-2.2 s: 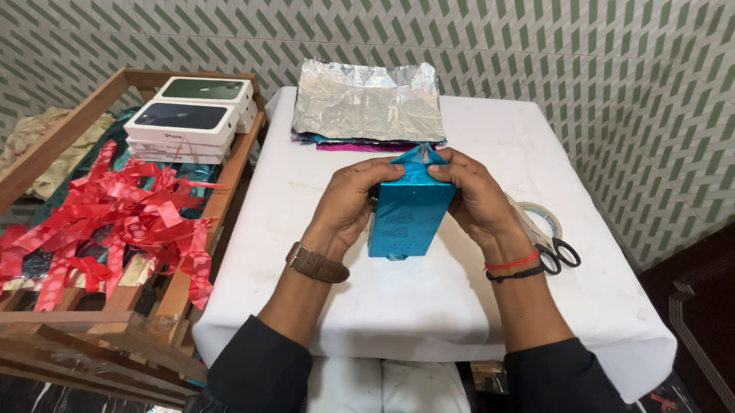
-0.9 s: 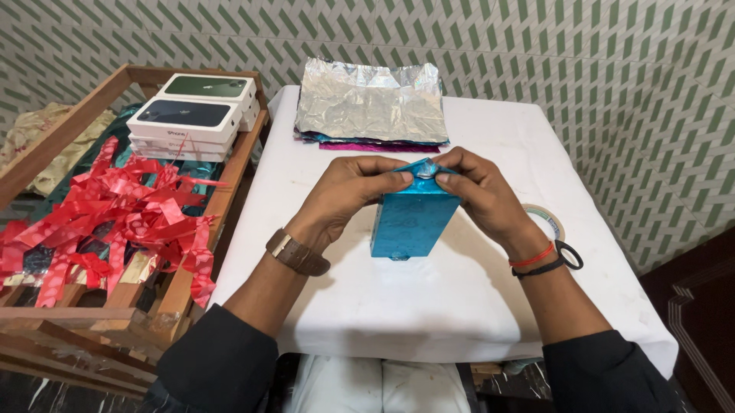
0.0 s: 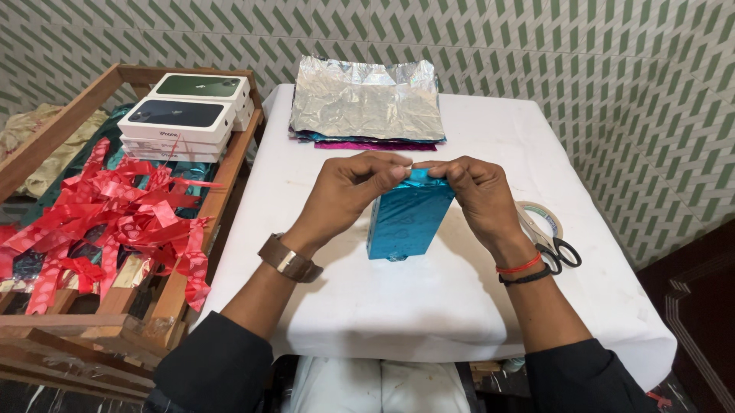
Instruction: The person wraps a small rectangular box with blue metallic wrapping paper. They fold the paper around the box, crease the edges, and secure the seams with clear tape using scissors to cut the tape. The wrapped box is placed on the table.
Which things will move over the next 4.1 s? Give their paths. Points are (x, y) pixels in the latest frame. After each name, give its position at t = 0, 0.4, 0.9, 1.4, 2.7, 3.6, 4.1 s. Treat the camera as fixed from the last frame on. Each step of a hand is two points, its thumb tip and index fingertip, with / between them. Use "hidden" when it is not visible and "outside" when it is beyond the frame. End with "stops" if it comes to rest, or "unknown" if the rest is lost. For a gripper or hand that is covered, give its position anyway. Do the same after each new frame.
box wrapped in blue metallic paper: (411, 213) (413, 214) (426, 214) (425, 202) (438, 192) (434, 188) (432, 185)
roll of clear tape: (537, 223) (537, 223) (537, 223) (537, 223) (537, 223) (526, 221) (521, 220)
black-handled scissors: (542, 241) (542, 241) (542, 241) (542, 241) (542, 241) (512, 205) (535, 217)
left hand: (397, 172)/(408, 174) (412, 181)/(418, 172) (426, 196)/(432, 187) (421, 176)/(433, 167) (428, 181)/(434, 165) (431, 205)/(421, 200) (430, 200)/(419, 198)
right hand: (451, 170)/(432, 178) (458, 163)/(435, 178) (459, 173)/(434, 157) (419, 212)/(413, 201) (419, 204)/(416, 189) (517, 204)/(524, 202) (511, 225)/(531, 222)

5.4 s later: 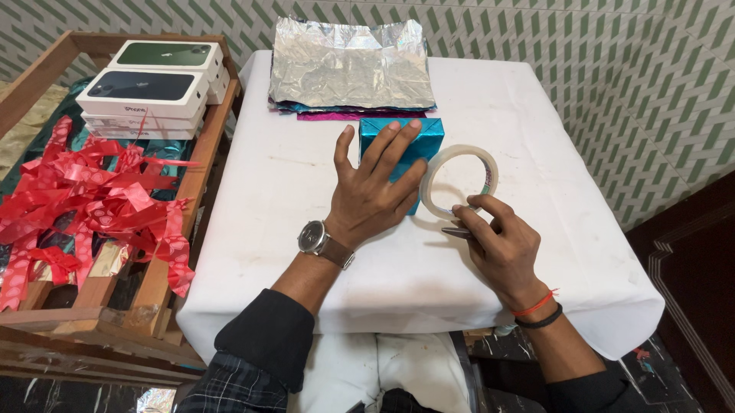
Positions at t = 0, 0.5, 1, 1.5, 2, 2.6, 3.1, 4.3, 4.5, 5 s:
roll of clear tape: (459, 182) (438, 208) (425, 208) (431, 213) (431, 214) (429, 213) (426, 212) (427, 214) (431, 216) (445, 234)
black-handled scissors: (462, 233) (447, 246) (520, 202) (528, 193) (505, 188) (496, 194) (474, 254) (463, 250) (465, 248) (491, 218)
left hand: (426, 178)/(421, 168) (415, 170)/(412, 169) (429, 174)/(413, 170) (431, 178)/(412, 168) (432, 180)/(412, 167) (430, 178)/(411, 164) (428, 177)/(412, 167) (429, 177)/(414, 165) (414, 166)/(415, 162) (416, 169)/(414, 163)
right hand: (460, 220)/(458, 207) (442, 245)/(433, 228) (503, 193)/(493, 191) (535, 183)/(497, 177) (547, 180)/(499, 169) (480, 203)/(482, 177) (517, 263)/(442, 239) (489, 249)/(427, 237) (486, 251)/(431, 236) (456, 231)/(467, 219)

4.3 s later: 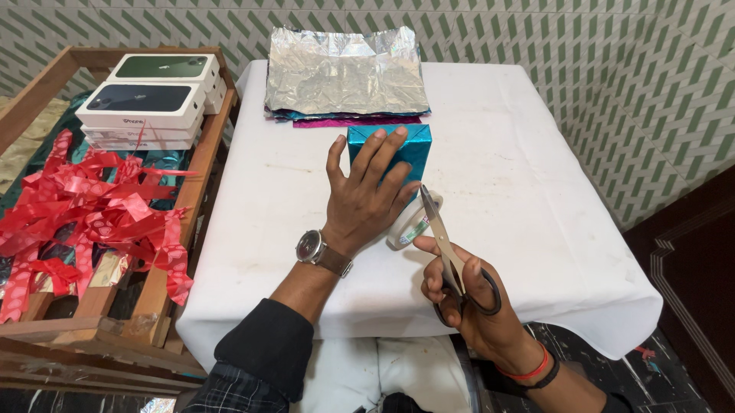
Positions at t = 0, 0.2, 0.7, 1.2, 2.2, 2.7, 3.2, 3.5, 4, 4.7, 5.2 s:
box wrapped in blue metallic paper: (403, 158) (403, 157) (401, 158) (402, 159) (403, 161) (402, 165) (402, 165) (403, 165) (404, 167) (407, 167) (396, 178)
roll of clear tape: (413, 220) (419, 221) (442, 235) (527, 198) (496, 193) (513, 198) stops
black-handled scissors: (450, 255) (452, 252) (481, 221) (537, 206) (506, 198) (508, 199) (503, 210) (501, 210) (505, 216) (520, 237) (520, 237)
left hand: (420, 182)/(405, 170) (405, 171)/(405, 167) (406, 174)/(405, 168) (413, 178)/(405, 169) (427, 205)/(401, 181) (424, 196)/(400, 189) (424, 197)/(400, 189) (425, 198)/(401, 190) (428, 202)/(401, 188) (419, 189)/(398, 190) (387, 174)/(356, 123)
right hand: (480, 252)/(419, 242) (476, 254)/(424, 240) (449, 235)/(460, 222) (509, 206)/(536, 187) (496, 225)/(507, 181) (521, 219)/(503, 200) (516, 237)/(498, 196) (511, 234)/(498, 202) (431, 235)/(429, 201) (478, 161)/(472, 117) (469, 114)/(424, 107)

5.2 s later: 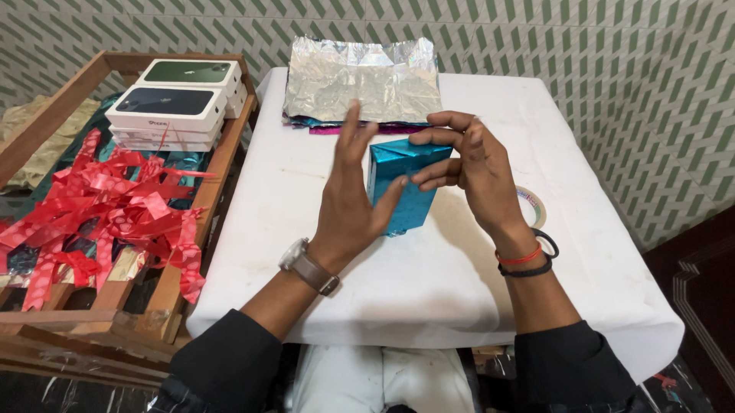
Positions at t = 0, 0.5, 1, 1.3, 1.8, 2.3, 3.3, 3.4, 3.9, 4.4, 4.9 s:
box wrapped in blue metallic paper: (407, 187) (396, 207) (394, 218) (394, 219) (396, 215) (392, 217) (391, 217) (392, 217) (395, 217) (399, 217) (398, 203)
left hand: (398, 182)/(369, 132) (398, 200)/(392, 160) (404, 202)/(425, 140) (406, 199)/(430, 146) (401, 198)/(428, 149) (401, 198)/(426, 150) (400, 197)/(430, 147) (401, 199)/(428, 147) (402, 201)/(433, 147) (401, 203)/(431, 148) (394, 206)/(381, 119)
right hand: (481, 127)/(437, 118) (482, 129)/(425, 126) (483, 125)/(423, 128) (484, 134)/(428, 132) (442, 170)/(455, 147) (424, 182)/(424, 171) (419, 191)/(410, 177) (421, 194)/(409, 179) (433, 204)/(414, 186) (435, 204)/(414, 191) (421, 192)/(420, 178)

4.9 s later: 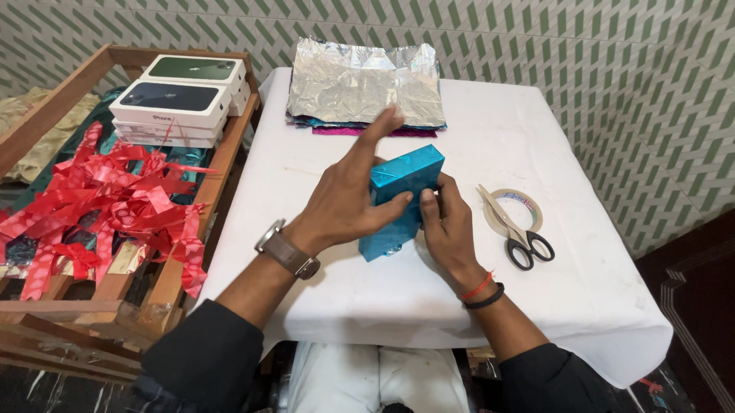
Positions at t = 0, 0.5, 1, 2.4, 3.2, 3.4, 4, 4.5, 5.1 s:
box wrapped in blue metallic paper: (402, 201) (405, 187) (424, 165) (392, 159) (383, 163) (382, 164) (381, 165) stops
left hand: (398, 203)/(387, 117) (394, 233)/(389, 216) (390, 209)/(386, 209) (383, 181)/(364, 140) (362, 181)/(365, 155) (363, 181)/(367, 155) (362, 181)/(366, 156) (356, 176)/(355, 149) (359, 178)/(357, 152)
right hand: (425, 190)/(423, 177) (429, 188)/(437, 172) (378, 208)/(369, 192) (410, 172)/(419, 143) (398, 180)/(401, 154) (401, 176)/(401, 160) (414, 169)/(416, 163) (400, 183)/(401, 170) (383, 197)/(384, 183)

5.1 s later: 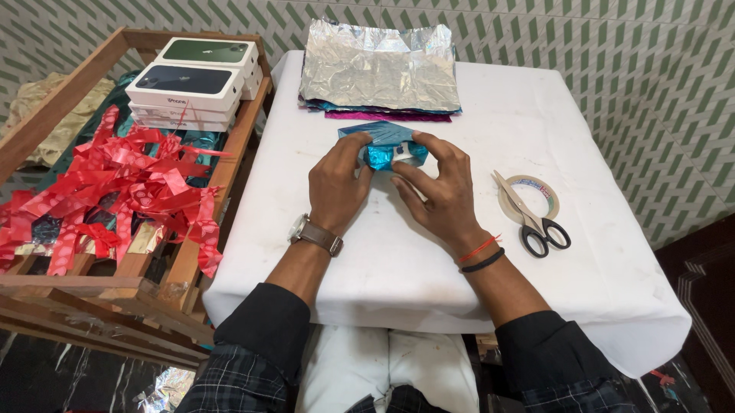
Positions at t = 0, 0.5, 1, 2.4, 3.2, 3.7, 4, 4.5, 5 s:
left hand: (369, 164)/(368, 137) (369, 165)/(369, 137) (365, 162)/(361, 137) (366, 164)/(365, 138) (369, 171)/(376, 143) (368, 170)/(380, 147) (357, 167)/(367, 139) (354, 165)/(364, 138) (361, 168)/(371, 143)
right hand: (394, 183)/(395, 169) (378, 199)/(390, 169) (389, 180)/(406, 152) (400, 171)/(427, 135) (389, 187)/(398, 173) (373, 202)/(398, 175) (379, 200)/(398, 166) (382, 195)/(398, 170) (391, 184)/(401, 168)

